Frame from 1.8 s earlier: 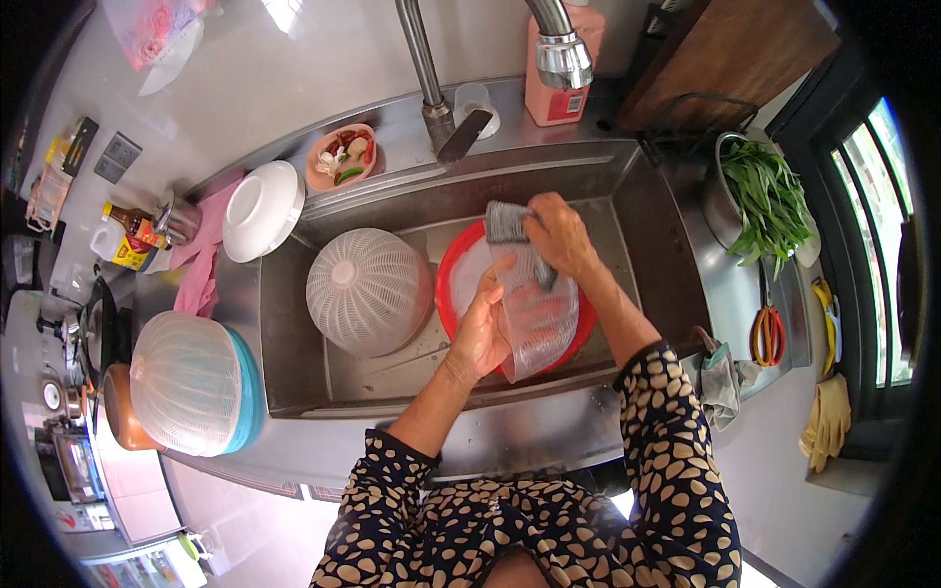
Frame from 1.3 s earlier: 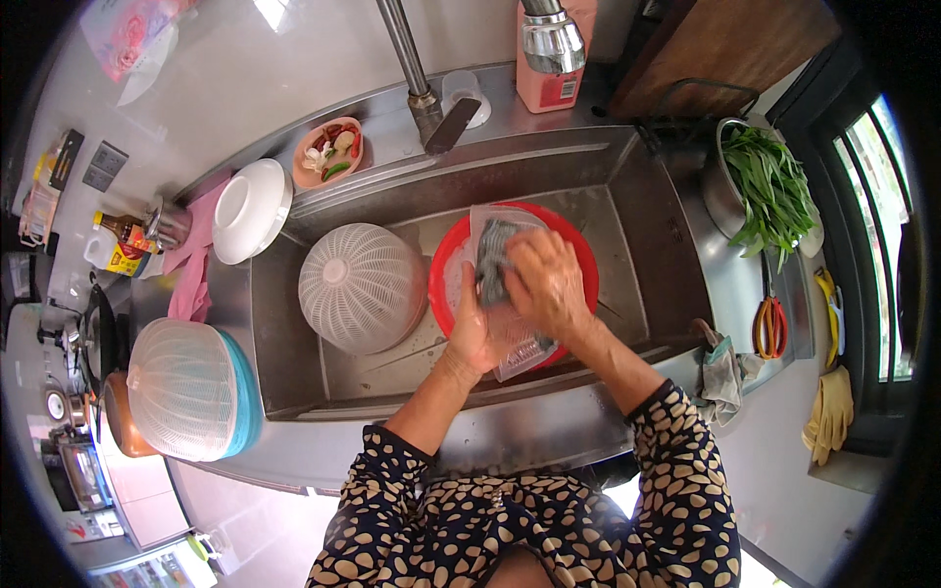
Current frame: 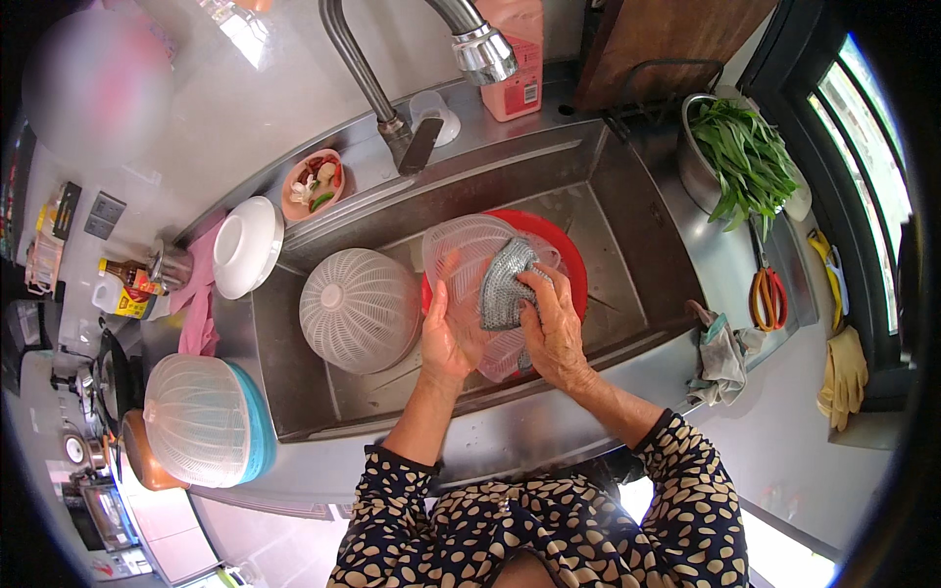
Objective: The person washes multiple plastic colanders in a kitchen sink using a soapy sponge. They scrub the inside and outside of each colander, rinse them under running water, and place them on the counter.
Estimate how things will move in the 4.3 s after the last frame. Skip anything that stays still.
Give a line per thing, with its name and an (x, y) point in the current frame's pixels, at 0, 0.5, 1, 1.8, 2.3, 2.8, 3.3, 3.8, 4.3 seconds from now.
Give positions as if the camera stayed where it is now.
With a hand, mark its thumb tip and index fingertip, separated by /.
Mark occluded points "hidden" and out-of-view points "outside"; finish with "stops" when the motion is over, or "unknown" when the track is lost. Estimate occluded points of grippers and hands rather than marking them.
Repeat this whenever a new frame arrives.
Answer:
translucent white slotted dome colander: (485, 291) (484, 292) (498, 298) (508, 306) (495, 288) (468, 292) (477, 292) (498, 290) (497, 305)
gray scouring cloth: (507, 284) (498, 239) (485, 244) (463, 246) (560, 214) (538, 266) (585, 286) (472, 259) (480, 274)
left hand: (435, 282)/(454, 254) (447, 284)/(459, 255) (480, 296)/(491, 267) (460, 279)/(503, 266) (452, 282)/(461, 250) (397, 281)/(406, 252) (425, 282)/(432, 246) (453, 284)/(473, 265) (440, 277)/(476, 260)
right hand: (531, 298)/(528, 268) (518, 240)/(502, 224) (506, 242)/(486, 228) (482, 244)/(468, 240) (569, 204)/(560, 193) (541, 323)/(526, 299) (612, 297)/(591, 284) (470, 278)/(471, 257) (487, 288)/(485, 274)

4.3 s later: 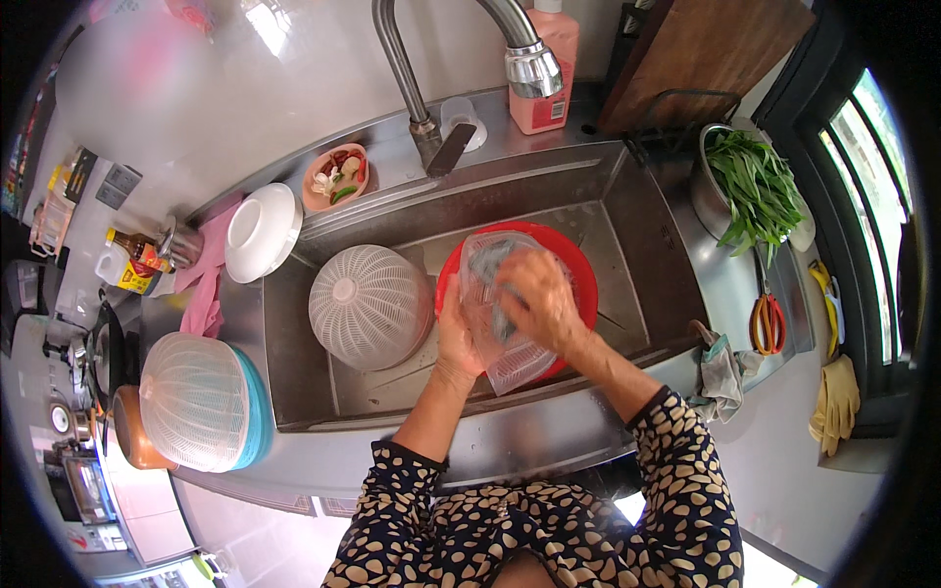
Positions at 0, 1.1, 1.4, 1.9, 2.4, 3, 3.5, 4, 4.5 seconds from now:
translucent white slotted dome colander: (510, 312) (512, 303) (497, 302) (483, 302) (482, 297) (475, 306) (483, 313) (472, 305) (481, 297)
gray scouring cloth: (497, 279) (503, 264) (526, 246) (540, 311) (544, 286) (556, 280) (523, 262) (556, 333) (460, 290)
left hand: (457, 280)/(493, 266) (476, 291)/(487, 266) (454, 287)/(462, 260) (433, 284)/(447, 256) (422, 284)/(453, 270) (394, 300)/(418, 289) (401, 301)/(423, 290) (395, 295)/(407, 279) (460, 339)/(445, 283)
right hand: (503, 294)/(502, 279) (516, 276)/(519, 249) (535, 256)/(542, 244) (548, 330)/(548, 305) (549, 290)/(542, 272) (558, 272)/(544, 256) (520, 253)/(511, 240) (564, 325)/(549, 309) (484, 299)/(479, 273)

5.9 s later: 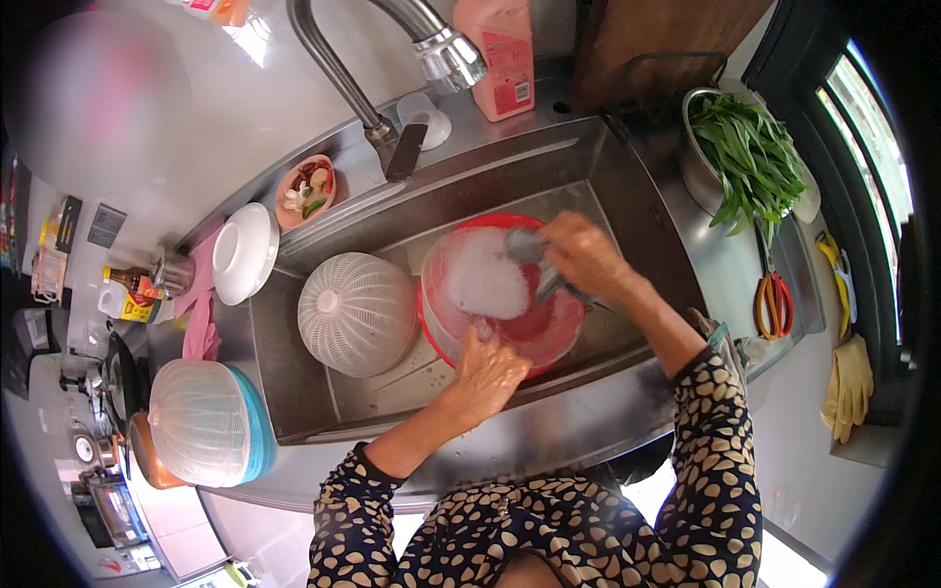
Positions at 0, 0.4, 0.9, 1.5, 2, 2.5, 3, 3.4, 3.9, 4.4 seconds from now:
gray scouring cloth: (541, 262) (521, 301) (528, 300) (449, 314) (473, 264) (503, 321) (502, 268) (446, 291) (537, 253) (519, 322)
left hand: (511, 376)/(517, 365) (466, 324)/(420, 291) (437, 335)/(429, 293) (451, 336)/(439, 291) (455, 336)/(446, 296) (458, 336)/(454, 299) (461, 337)/(453, 297) (448, 312)/(456, 295) (456, 326)/(447, 286) (458, 324)/(448, 290)
right hand: (556, 248)/(548, 233) (526, 328)/(514, 314) (528, 299)/(525, 291) (461, 329)/(449, 311) (482, 255)/(471, 245) (503, 318)/(503, 299) (496, 265)/(501, 247) (444, 293)/(446, 293) (558, 269)/(550, 263) (516, 338)/(514, 331)

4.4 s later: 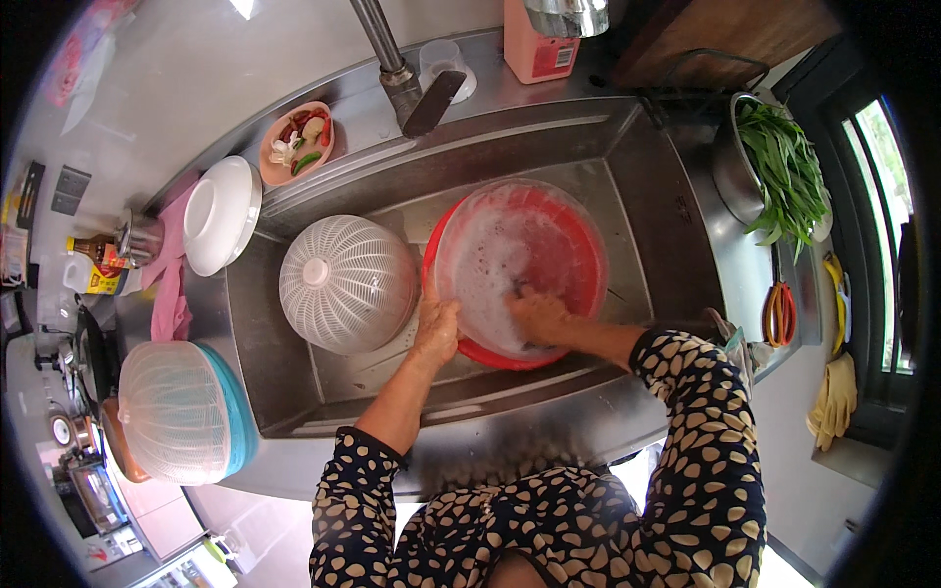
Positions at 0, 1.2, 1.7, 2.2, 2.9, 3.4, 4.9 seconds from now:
translucent white slotted dome colander: (520, 268) (520, 265) (521, 263) (521, 263) (543, 230) (532, 269) (342, 284)
gray scouring cloth: (523, 301) (479, 321) (631, 247) (634, 283) stops
left hand: (459, 302)/(449, 263) (452, 277)/(458, 264) (444, 290)/(435, 256) (461, 284)/(462, 278) (403, 280)/(409, 269) (476, 296)/(461, 277) (351, 320)/(299, 287)
right hand: (520, 318)/(516, 310) (505, 332)/(487, 322) (649, 263)/(644, 239) (551, 360)/(548, 347) (641, 183)/(618, 181) (609, 222)/(593, 217) (393, 273)/(388, 234)

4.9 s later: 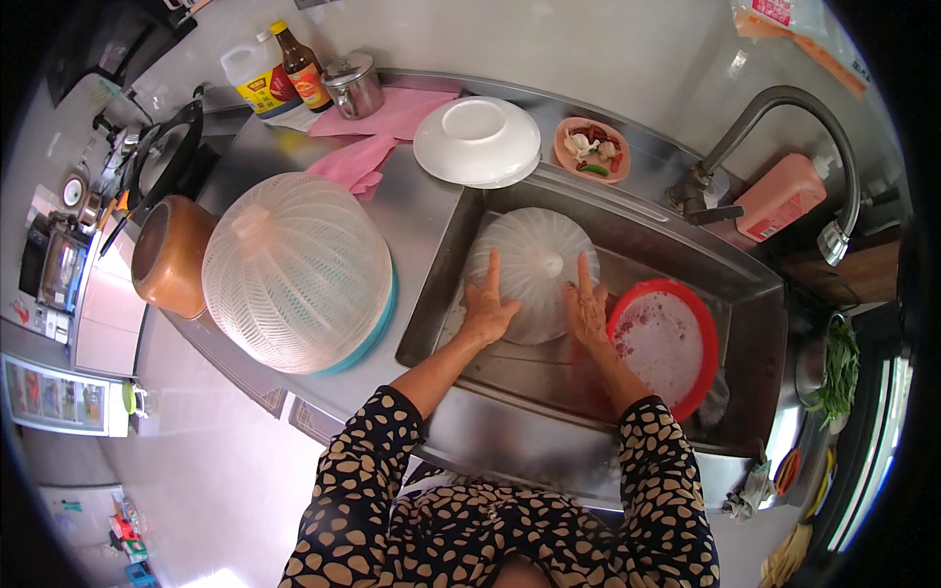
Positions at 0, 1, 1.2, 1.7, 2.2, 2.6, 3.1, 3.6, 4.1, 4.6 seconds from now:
translucent pale pink slotted dome colander: (296, 270) (291, 267) (272, 257) (404, 219) (633, 323) (638, 322) (651, 322) (662, 331) (680, 342) (671, 354)
gray scouring cloth: (713, 401) (713, 401) (713, 401) (713, 401) (713, 401) (706, 384) (700, 371) (668, 399) (709, 363) (707, 317)
left hand: (520, 307)/(492, 250) (218, 296)/(200, 284) (213, 294)/(193, 270) (256, 293)/(253, 233) (571, 268)/(590, 275) (590, 281)/(599, 285) (624, 298)/(620, 303) (642, 311)/(637, 315) (672, 335)/(676, 329) (661, 305)/(694, 321)
right hand: (567, 293)/(582, 261) (370, 221)/(377, 192) (342, 216)/(358, 174) (591, 232)/(566, 165) (711, 351)/(700, 330) (694, 383)/(701, 369) (700, 373)/(704, 350) (666, 392)/(654, 374) (687, 366)/(699, 339) (705, 313)/(709, 294)

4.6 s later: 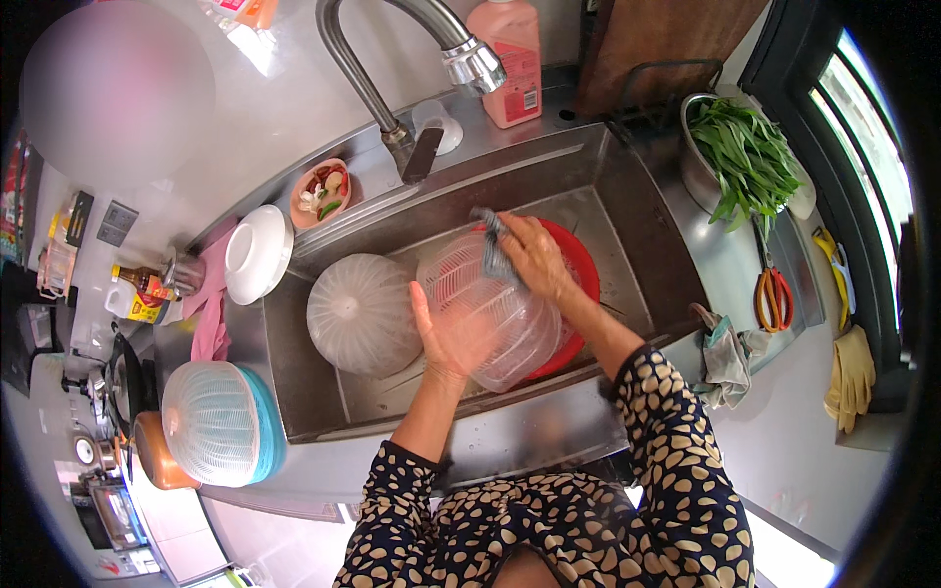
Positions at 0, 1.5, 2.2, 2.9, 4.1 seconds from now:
translucent pale pink slotted dome colander: (488, 306) hidden (474, 317) (444, 288) (493, 299)
gray scouring cloth: (496, 247) (446, 302) (471, 310) (508, 316) (507, 275)
right hand: (508, 238)/(505, 216) (447, 319)/(433, 291) (463, 328)/(459, 286) (519, 303)/(532, 281) (498, 255)/(494, 225)

